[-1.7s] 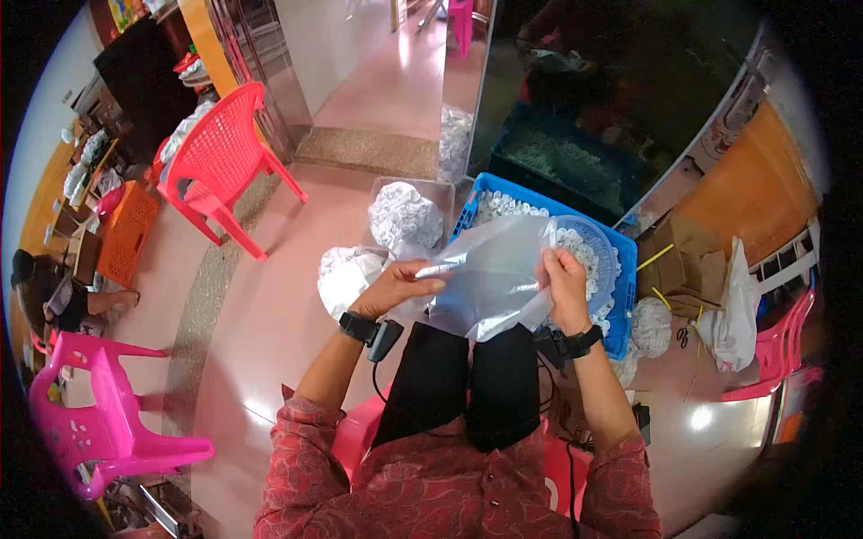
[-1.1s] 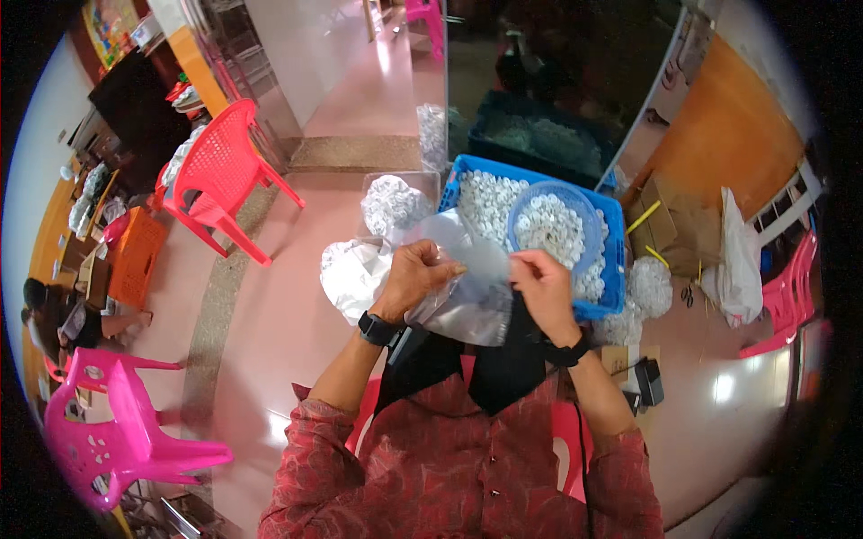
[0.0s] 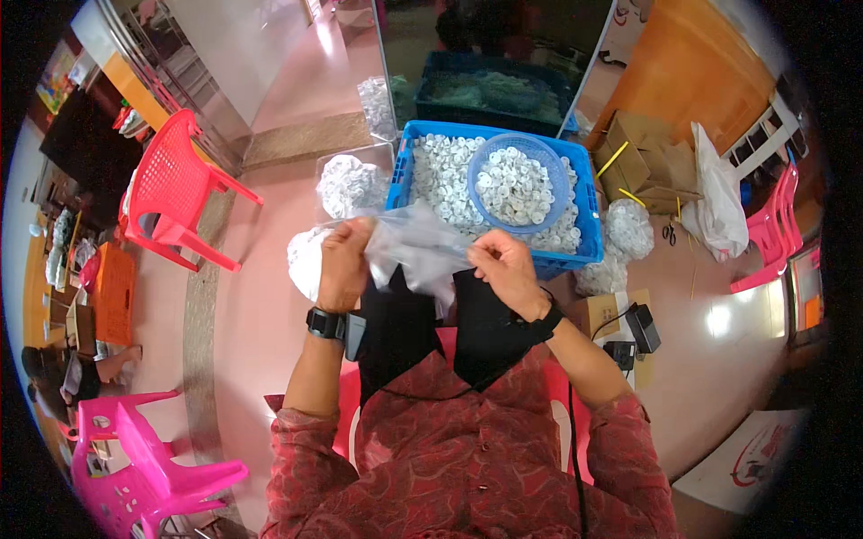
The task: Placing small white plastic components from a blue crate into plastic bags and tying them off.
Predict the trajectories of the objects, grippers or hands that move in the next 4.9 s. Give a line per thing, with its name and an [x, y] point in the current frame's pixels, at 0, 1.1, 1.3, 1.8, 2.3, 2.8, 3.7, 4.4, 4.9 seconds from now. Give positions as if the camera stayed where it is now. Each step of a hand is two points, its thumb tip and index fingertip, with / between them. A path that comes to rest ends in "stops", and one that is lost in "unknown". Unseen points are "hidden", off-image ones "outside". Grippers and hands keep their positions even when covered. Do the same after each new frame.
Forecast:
clear plastic bag: [418, 249] [428, 286] [434, 290] [441, 240] [425, 251] [450, 235] [425, 247] [414, 255] [416, 250]
left hand: [369, 220]/[374, 221] [418, 259]/[410, 237] [425, 264]/[418, 238] [361, 234]/[350, 232] [357, 228]/[366, 222] [381, 256]/[390, 238] [356, 244]/[356, 235] [355, 243]/[345, 223] [348, 247]/[344, 221]
right hand: [469, 250]/[474, 254] [441, 226]/[447, 201] [455, 216]/[457, 212] [509, 185]/[501, 184] [482, 260]/[489, 257] [519, 225]/[516, 219] [495, 265]/[487, 260] [479, 282]/[479, 278] [484, 269]/[483, 264]

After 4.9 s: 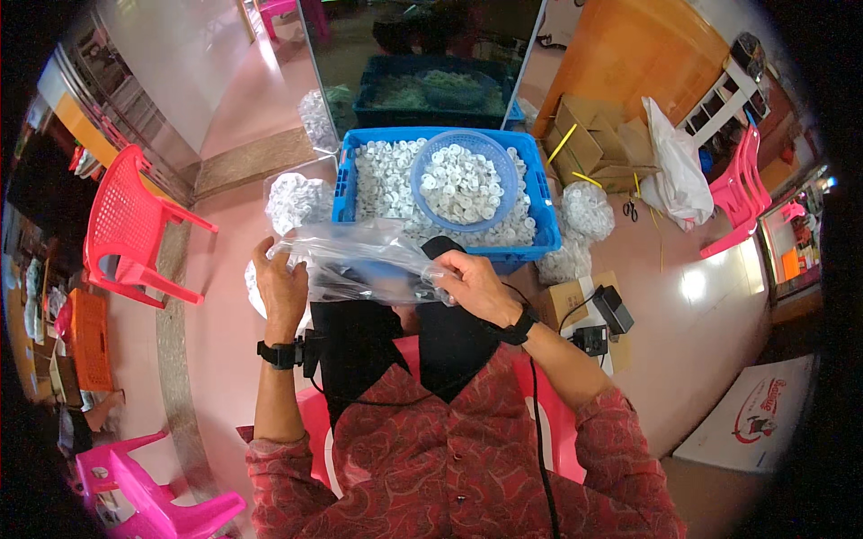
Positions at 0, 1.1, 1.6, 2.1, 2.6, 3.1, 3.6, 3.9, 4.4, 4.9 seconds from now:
clear plastic bag: [364, 263] [366, 256] [360, 264] [360, 251] [378, 250] [344, 239] [322, 247] [321, 243] [325, 239] [329, 218]
round blue plastic basket: [464, 182] [464, 182] [464, 182] [464, 182] [464, 182] [464, 182] [464, 185] [462, 179] [462, 178] [413, 288]
left hand: [297, 268]/[290, 241] [292, 268]/[287, 234] [298, 268]/[288, 244] [306, 268]/[298, 236] [323, 267]/[322, 252] [279, 264]/[272, 247] [273, 281]/[265, 274] [281, 279]/[272, 271] [288, 269]/[277, 261] [308, 257]/[289, 237]
right hand: [434, 274]/[433, 270] [446, 266]/[434, 242] [443, 286]/[413, 261] [444, 280]/[420, 265] [453, 250]/[443, 238] [504, 202]/[514, 213] [490, 222]/[493, 222] [494, 215]/[497, 216] [522, 216]/[522, 217] [506, 313]/[492, 302]

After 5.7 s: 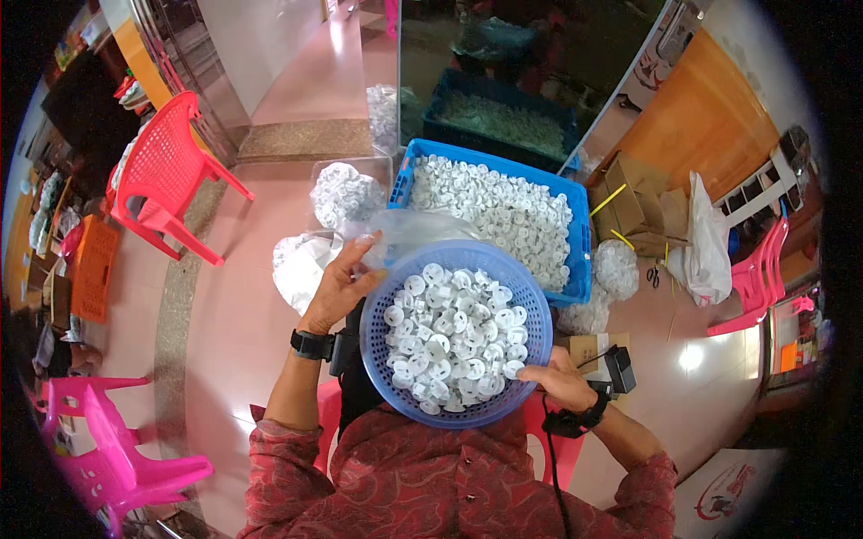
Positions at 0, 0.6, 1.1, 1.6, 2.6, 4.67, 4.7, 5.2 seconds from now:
clear plastic bag: [411, 232] [411, 223] [416, 222] [435, 218] [454, 237] [468, 292] [468, 292] [425, 282]
round blue plastic basket: [456, 334] [443, 332] [442, 332] [442, 332] [441, 335] [495, 371] [493, 368] [454, 351]
left hand: [381, 279]/[380, 238] [368, 268]/[366, 228] [369, 272]/[368, 232] [365, 276]/[372, 251] [354, 288]/[350, 278] [391, 358]/[387, 358] [390, 356]/[385, 357] [364, 359]/[360, 367]
right hand: [519, 372]/[509, 353] [518, 353]/[509, 337] [488, 258]/[482, 241] [513, 220]/[503, 218] [539, 292]/[537, 285] [568, 295]/[566, 283] [566, 296]/[565, 283] [505, 275]/[507, 265]

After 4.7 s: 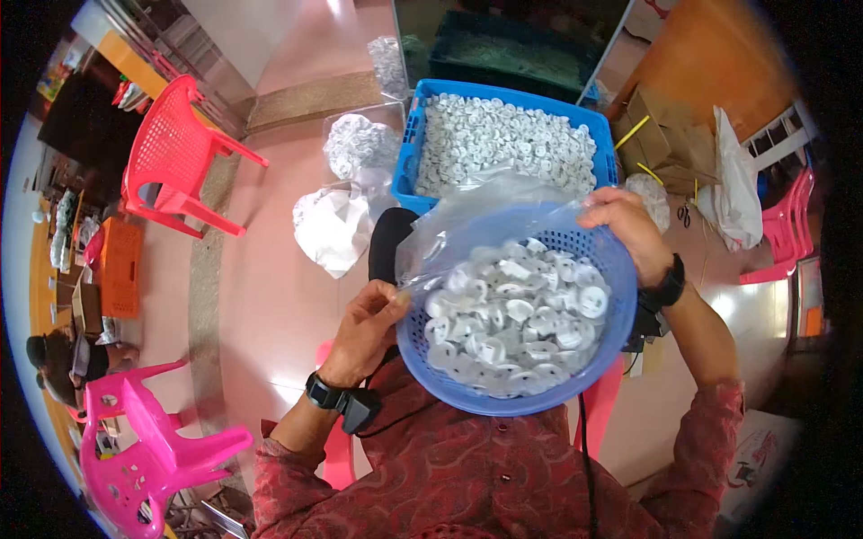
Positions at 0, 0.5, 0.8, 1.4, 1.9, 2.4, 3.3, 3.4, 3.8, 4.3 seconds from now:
clear plastic bag: [483, 222] [438, 217] [434, 209] [426, 186] [422, 174] [435, 204] [427, 200] [428, 200] [423, 204] [425, 208]
round blue plastic basket: [516, 307] [475, 291] [475, 280] [469, 268] [463, 264] [475, 278] [462, 267] stops
left hand: [404, 298]/[399, 299] [379, 304]/[376, 313] [380, 299]/[374, 305] [366, 280]/[361, 278] [375, 304]/[362, 287] [377, 337]/[370, 295] [362, 309]/[353, 273] [363, 309]/[357, 272] [358, 311]/[358, 268] [366, 315]/[360, 278]
right hand: [592, 225]/[589, 211] [524, 205]/[525, 194] [521, 196]/[524, 187] [530, 187]/[534, 182] [530, 185]/[533, 175] [530, 191]/[528, 180] [534, 166]/[527, 186] [539, 162]/[531, 184] [535, 186]/[520, 172] [539, 194]/[513, 183]

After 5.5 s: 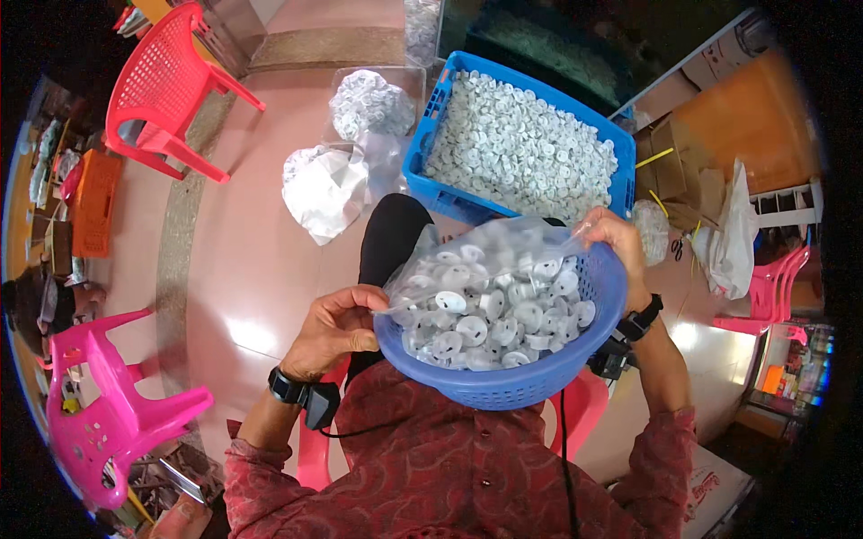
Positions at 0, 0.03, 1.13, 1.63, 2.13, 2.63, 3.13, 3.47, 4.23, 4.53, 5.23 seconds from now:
clear plastic bag: [479, 256] [480, 255] [480, 269] [485, 266] [487, 295] [470, 285] [468, 296] [469, 282] stops
round blue plastic basket: [499, 319] [500, 321] [496, 342] [510, 353] [525, 403] [500, 380] [490, 399] stops
left hand: [378, 345]/[385, 308] [379, 347]/[386, 310] [375, 342]/[385, 313] [371, 353]/[383, 314] [357, 417]/[364, 357] [352, 342]/[365, 317] [374, 377]/[371, 348] [363, 350]/[360, 350] [356, 355]/[362, 339] [361, 358]/[367, 335] [342, 366]/[344, 343]
right hand: [591, 234]/[588, 245] [590, 241]/[588, 250] [579, 278]/[584, 285] [601, 278]/[603, 292] [638, 316]/[630, 325] [607, 300]/[594, 298] [579, 327]/[576, 313] [581, 306]/[575, 287] [583, 306]/[578, 296] [570, 315]/[571, 299] [578, 305]/[572, 291]

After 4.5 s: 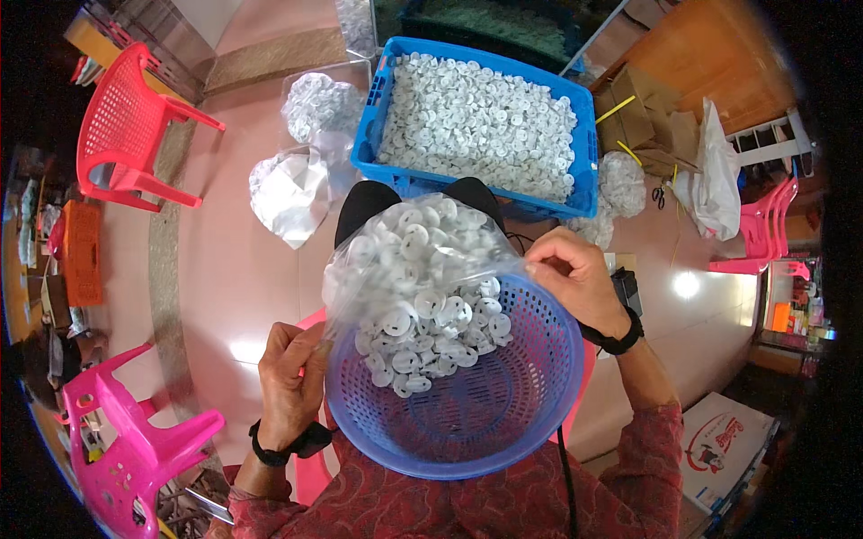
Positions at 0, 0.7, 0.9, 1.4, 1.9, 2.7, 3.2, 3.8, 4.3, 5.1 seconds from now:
clear plastic bag: [415, 256] [415, 258] [416, 258] [411, 256] [406, 260] [411, 255] [407, 262] [409, 276] [397, 277] [392, 276]
round blue plastic basket: [454, 368] [453, 372] [454, 371] [452, 371] [454, 374] [452, 370] [450, 372] [483, 401] [475, 390] [473, 388]
left hand: [323, 348]/[325, 325] [310, 359]/[307, 336] [318, 359]/[313, 334] [310, 338]/[297, 313] [309, 336]/[308, 313] [322, 345]/[319, 318] [326, 392]/[328, 349] [340, 443]/[344, 396] [337, 424]/[342, 385] [341, 435]/[343, 396]
right hand: [530, 276]/[528, 259] [535, 264]/[526, 250] [536, 270]/[527, 261] [523, 253]/[512, 250] [522, 263]/[511, 253] [524, 269]/[507, 252] [549, 301]/[531, 304] [628, 215]/[606, 294] [595, 188]/[591, 273] [582, 182]/[583, 265]

